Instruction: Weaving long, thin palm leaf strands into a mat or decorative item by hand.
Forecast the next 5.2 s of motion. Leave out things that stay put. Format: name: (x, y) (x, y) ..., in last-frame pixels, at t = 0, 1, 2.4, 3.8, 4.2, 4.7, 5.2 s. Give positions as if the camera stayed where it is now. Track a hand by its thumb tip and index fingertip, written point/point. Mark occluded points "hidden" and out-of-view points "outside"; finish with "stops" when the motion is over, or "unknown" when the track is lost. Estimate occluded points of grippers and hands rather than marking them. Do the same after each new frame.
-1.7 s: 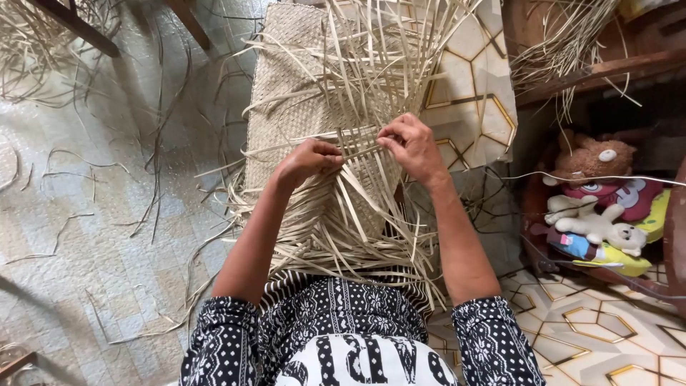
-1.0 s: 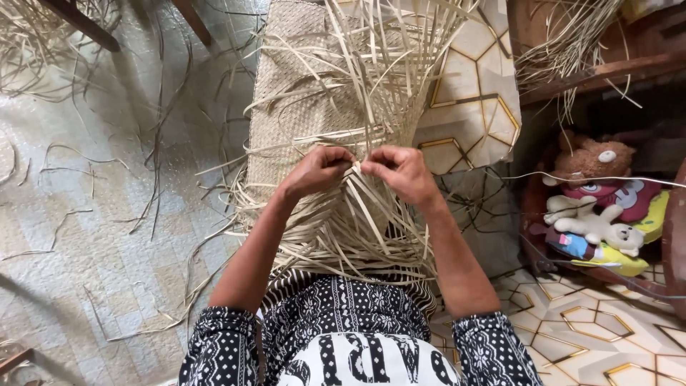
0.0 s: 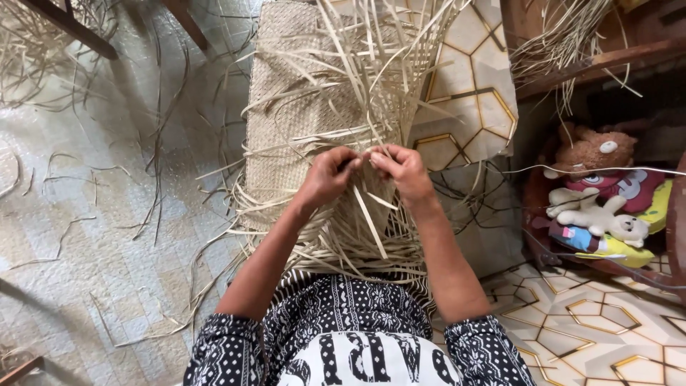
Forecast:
left hand: (360, 168)/(361, 165) (362, 163)/(361, 162) (370, 159)/(367, 161) (371, 157)/(365, 163) (375, 159)/(373, 164) (375, 154)/(369, 158) (374, 152)/(369, 157)
right hand: (371, 156)/(368, 155) (376, 180)/(380, 190) (381, 159)/(386, 175) (380, 158)/(389, 166) (373, 166)/(378, 168) (374, 139)/(379, 133) (384, 155)/(393, 153)

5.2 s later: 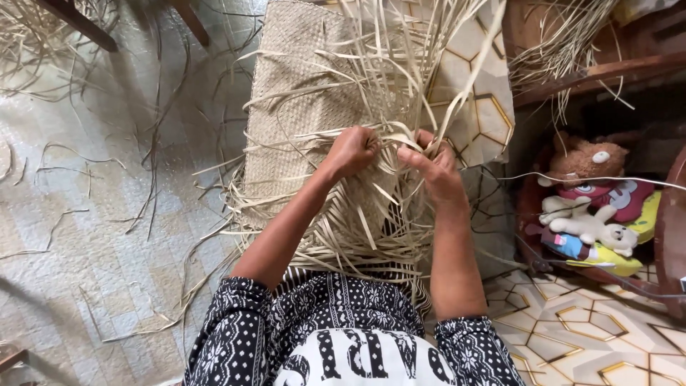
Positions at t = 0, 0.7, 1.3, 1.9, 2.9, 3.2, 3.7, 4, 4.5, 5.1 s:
left hand: (376, 152)/(371, 157) (385, 156)/(382, 161) (379, 153)/(376, 158) (384, 156)/(384, 160) (387, 151)/(384, 151) (386, 150)/(384, 153) (391, 149)/(385, 153) (384, 153)/(384, 152) (384, 149)/(387, 151) (396, 146)/(392, 144)
right hand: (389, 152)/(397, 152) (385, 142)/(387, 141) (380, 152)/(389, 146) (392, 145)/(400, 151) (387, 155)/(396, 155) (396, 158)/(418, 178) (385, 128)/(393, 129) (394, 136)/(393, 131) (395, 147)/(404, 139) (381, 215)/(392, 167)

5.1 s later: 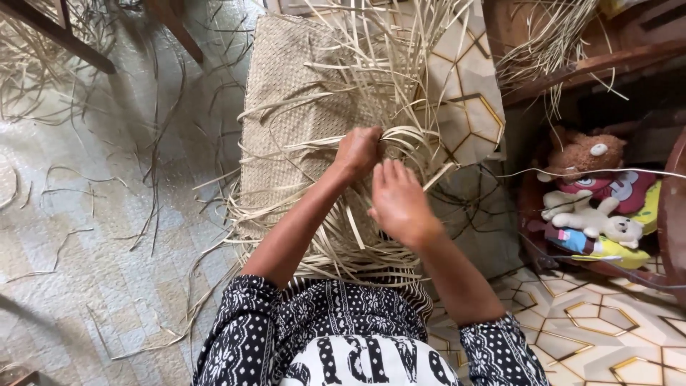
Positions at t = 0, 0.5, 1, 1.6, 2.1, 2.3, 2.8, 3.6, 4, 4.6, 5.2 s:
partly woven palm leaf mat: (325, 135) (326, 133) (313, 134) (317, 140) (317, 140) (317, 140) (314, 147) (307, 164) (310, 146) (320, 151) (331, 186)
bundle of loose palm strands: (341, 263) (341, 263) (341, 263) (341, 263) (327, 261) (327, 267) (322, 280) (308, 359) (305, 252) (316, 189) (333, 221)
left hand: (383, 150)/(380, 148) (355, 103)/(360, 102) (209, 7)/(193, 15) (314, 176)/(312, 165) (326, 280)/(321, 244) (315, 274)/(321, 240) (325, 283)/(340, 268) (337, 357)/(326, 356) (303, 228)/(314, 227) (321, 180)/(335, 165) (345, 216)/(344, 203)
right hand: (369, 220)/(378, 172) (391, 223)/(391, 215) (458, 268)/(452, 263) (443, 195)/(433, 183) (378, 235)/(368, 226) (440, 182)/(439, 175) (376, 119)/(399, 114) (367, 157)/(394, 144) (372, 186)/(384, 200) (391, 222)/(388, 214) (400, 252)/(402, 238)

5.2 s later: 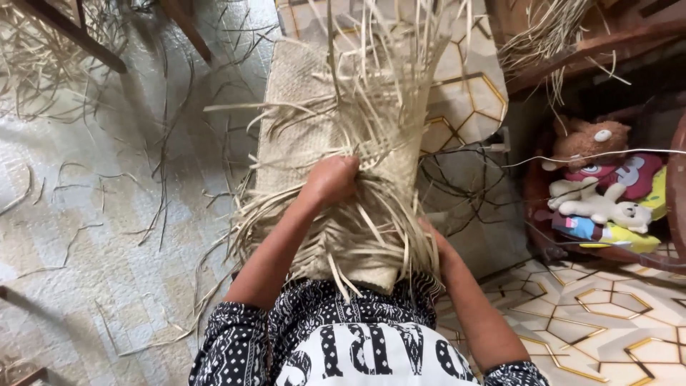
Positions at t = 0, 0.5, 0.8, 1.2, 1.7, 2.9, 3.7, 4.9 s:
partly woven palm leaf mat: (338, 166) (329, 184) (330, 179) (334, 168) (334, 168) (334, 168) (328, 172) (334, 175)
bundle of loose palm strands: (341, 184) (338, 225) (339, 215) (343, 211) (351, 191) (355, 294) (337, 331) (438, 212)
left hand: (352, 185)/(352, 174) (341, 229)/(343, 218) (346, 214)/(348, 206) (345, 202)/(349, 195) (361, 176)/(361, 163) (324, 298)/(323, 298) (323, 329)/(316, 337) (329, 264)/(332, 256)
right hand: (406, 233)/(408, 220) (399, 227)/(395, 220) (408, 196)/(406, 178) (388, 201)/(382, 178) (374, 186)/(376, 187) (406, 287)/(396, 281) (365, 242)/(368, 227) (388, 271)/(383, 250)

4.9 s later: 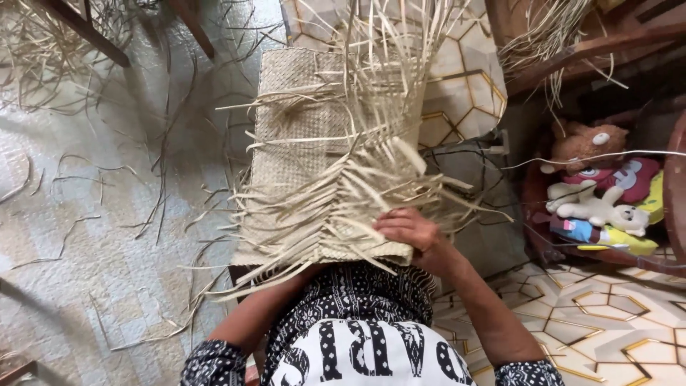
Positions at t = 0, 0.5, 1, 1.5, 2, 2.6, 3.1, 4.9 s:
partly woven palm leaf mat: (330, 161) (324, 158) (322, 160) (318, 156) (320, 158) (320, 154) (321, 157) (312, 151)
left hand: (324, 253)/(327, 245) (276, 249)/(298, 251) (402, 219)/(407, 204) (340, 162)/(340, 177) (341, 177)/(343, 174) (351, 171)/(349, 170) (369, 157)/(349, 175) outside
right hand: (383, 257)/(379, 236) (369, 264)/(360, 253) (412, 275)/(390, 249) (366, 179)/(369, 174) (369, 174)/(370, 172) (400, 147)/(391, 144) (385, 148)/(386, 148) (383, 138)/(365, 127)

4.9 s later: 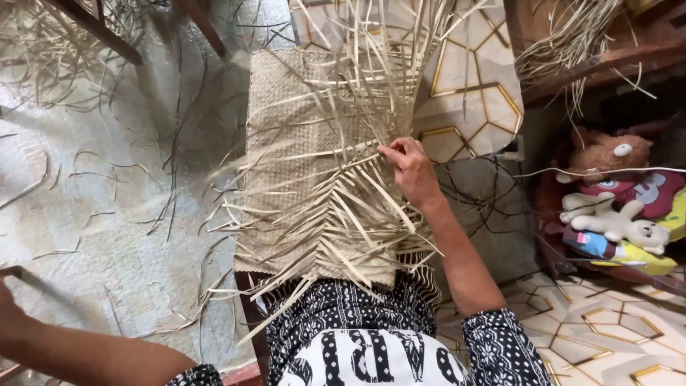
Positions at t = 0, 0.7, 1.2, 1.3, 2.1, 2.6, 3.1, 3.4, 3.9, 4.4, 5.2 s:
left hand: (16, 295)/(13, 285) (308, 164)/(323, 146) (342, 178)/(347, 176) (345, 178)/(351, 177) (351, 177)/(353, 178) (351, 173)/(354, 172) (349, 174)/(351, 172) (350, 171)/(354, 171) (356, 170)/(356, 172) (358, 171)/(359, 169) (356, 179)/(361, 178)
right hand: (397, 160)/(379, 148) (394, 160)/(378, 154) (369, 156)/(362, 153) (353, 159)/(352, 158) (374, 177)/(380, 186) (361, 178)/(364, 181) (355, 159)/(359, 161) (352, 171)/(364, 173) (368, 177)/(375, 193) (353, 148)/(359, 151) (358, 166)/(360, 158)

